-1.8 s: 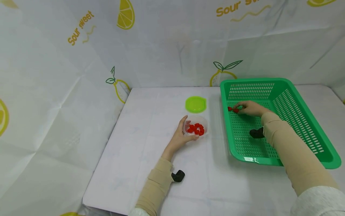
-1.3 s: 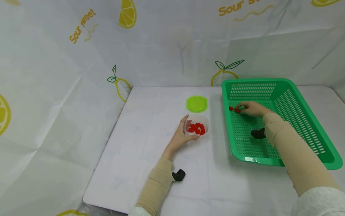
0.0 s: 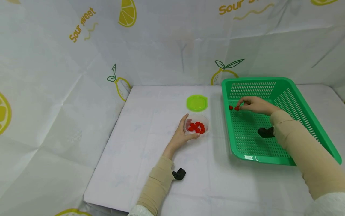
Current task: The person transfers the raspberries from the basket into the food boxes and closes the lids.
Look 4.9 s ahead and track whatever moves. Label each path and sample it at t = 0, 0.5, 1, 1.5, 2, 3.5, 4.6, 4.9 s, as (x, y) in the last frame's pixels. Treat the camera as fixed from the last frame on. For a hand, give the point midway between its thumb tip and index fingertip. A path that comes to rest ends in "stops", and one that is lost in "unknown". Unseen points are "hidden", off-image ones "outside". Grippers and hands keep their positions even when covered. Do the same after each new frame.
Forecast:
red raspberry: (237, 109) (236, 101) (227, 98) (209, 102) (203, 110) (193, 112) hidden hidden
right hand: (243, 107) (243, 101) (235, 98) (217, 101) (209, 110) (198, 111) (202, 121) (201, 117)

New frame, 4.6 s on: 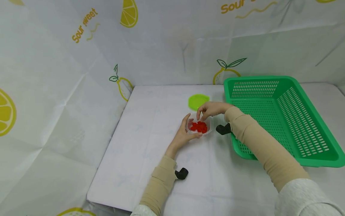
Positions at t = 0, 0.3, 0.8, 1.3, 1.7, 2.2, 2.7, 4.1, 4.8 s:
red raspberry: (233, 107) (233, 107) (233, 107) (233, 107) (233, 107) (233, 107) (235, 107) (234, 108) (227, 94)
right hand: (204, 120) (203, 117) (219, 97) (238, 95) (238, 107) (238, 108) (239, 108) (238, 108) (231, 97)

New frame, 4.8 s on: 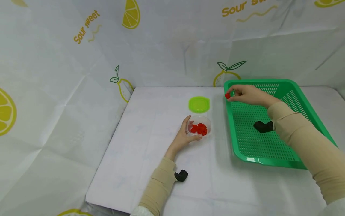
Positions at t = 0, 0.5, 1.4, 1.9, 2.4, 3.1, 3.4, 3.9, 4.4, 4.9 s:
red raspberry: (227, 95) (202, 101) (194, 124) hidden hidden hidden hidden hidden hidden hidden
left hand: (200, 126) (200, 125) (200, 125) (200, 125) (198, 124) (187, 103) (186, 99) stops
right hand: (232, 98) (206, 103) (199, 125) (199, 127) (203, 109) (212, 91) (217, 92) (218, 95) (214, 97) (213, 96)

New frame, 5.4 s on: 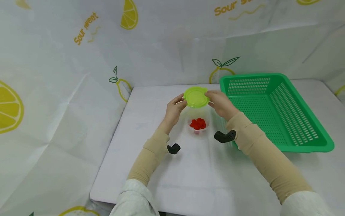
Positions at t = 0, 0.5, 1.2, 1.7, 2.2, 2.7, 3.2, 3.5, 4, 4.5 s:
lime green round lid: (196, 97) (198, 103) (198, 117) stops
left hand: (190, 97) (190, 104) (192, 117) (192, 119) (192, 117) stops
right hand: (210, 92) (212, 101) (212, 114) (212, 118) (212, 116) (211, 113) stops

